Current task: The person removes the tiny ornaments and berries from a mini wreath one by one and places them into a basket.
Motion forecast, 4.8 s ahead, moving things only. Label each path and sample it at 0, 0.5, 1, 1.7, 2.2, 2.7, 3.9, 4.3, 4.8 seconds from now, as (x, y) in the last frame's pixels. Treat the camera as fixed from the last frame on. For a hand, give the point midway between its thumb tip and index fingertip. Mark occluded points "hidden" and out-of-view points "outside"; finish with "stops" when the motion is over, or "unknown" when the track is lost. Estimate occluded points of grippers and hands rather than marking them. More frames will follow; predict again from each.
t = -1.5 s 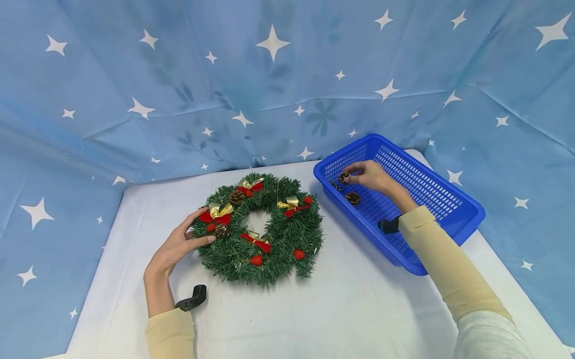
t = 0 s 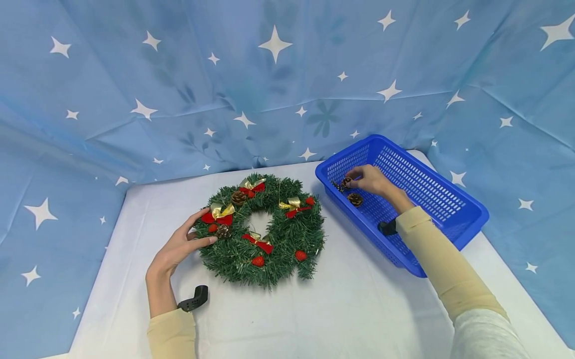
right hand: (352, 180) (352, 181) (352, 181) (355, 179) (357, 175) (355, 171) (336, 167) (322, 172) (303, 179)

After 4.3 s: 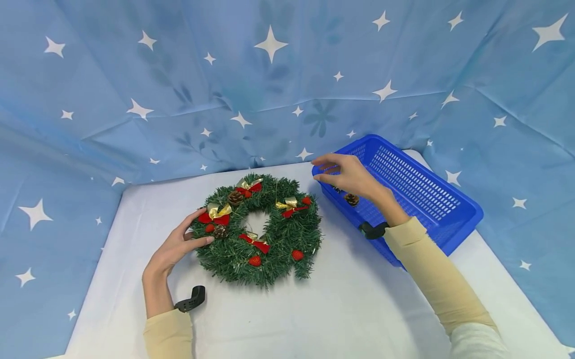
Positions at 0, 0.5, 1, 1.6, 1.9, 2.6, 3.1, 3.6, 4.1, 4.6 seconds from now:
right hand: (318, 171) (299, 178) (284, 188) (263, 200) (254, 206) (231, 222) (223, 230) (219, 234) stops

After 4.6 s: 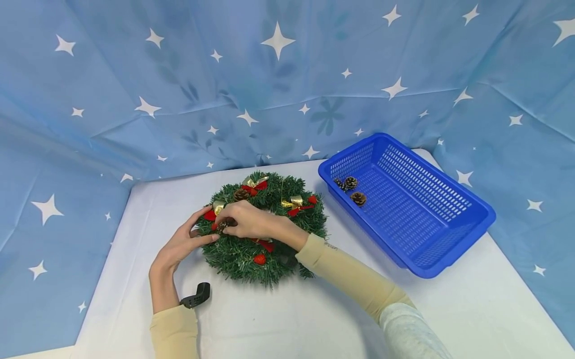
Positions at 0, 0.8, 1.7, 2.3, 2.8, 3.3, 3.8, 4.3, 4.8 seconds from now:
small brown pine cone: (224, 227) (231, 220) (253, 210) (269, 205) (282, 198) (292, 193) (306, 189) (320, 184) (339, 180)
right hand: (223, 231) (231, 221) (253, 209) (270, 203) (284, 197) (295, 190) (308, 184) (324, 179) (343, 175)

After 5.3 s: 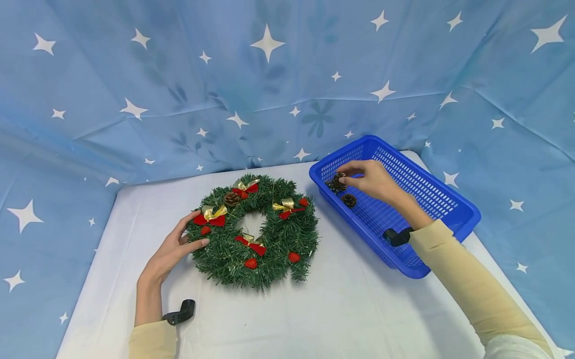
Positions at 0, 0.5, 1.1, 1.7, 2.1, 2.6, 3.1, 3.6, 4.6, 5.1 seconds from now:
right hand: (343, 176) (345, 179) (346, 181) (347, 185) (347, 184) (349, 182) (348, 180) (345, 177) (331, 173) (321, 172)

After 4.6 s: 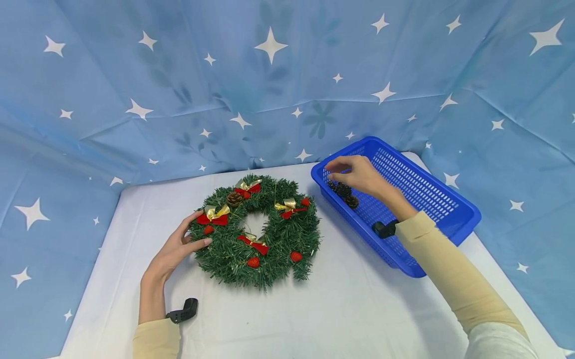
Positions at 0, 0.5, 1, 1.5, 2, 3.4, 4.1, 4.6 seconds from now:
right hand: (332, 173) (323, 172) (311, 173) (301, 177) (289, 179) (255, 189) (242, 194) (236, 195)

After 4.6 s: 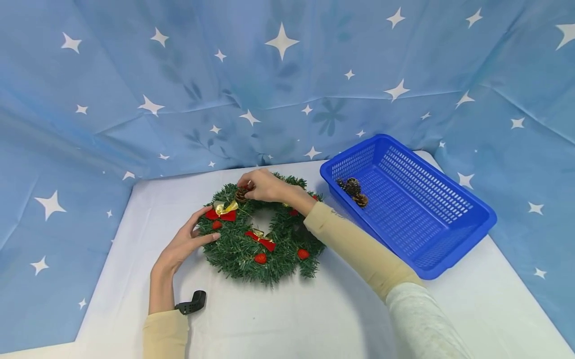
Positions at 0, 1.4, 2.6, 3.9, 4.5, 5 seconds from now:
small brown pine cone: (243, 192) (245, 190) (262, 181) (298, 175) (314, 171) (330, 168)
right hand: (245, 192) (245, 194) (260, 186) (298, 176) (315, 172) (330, 168)

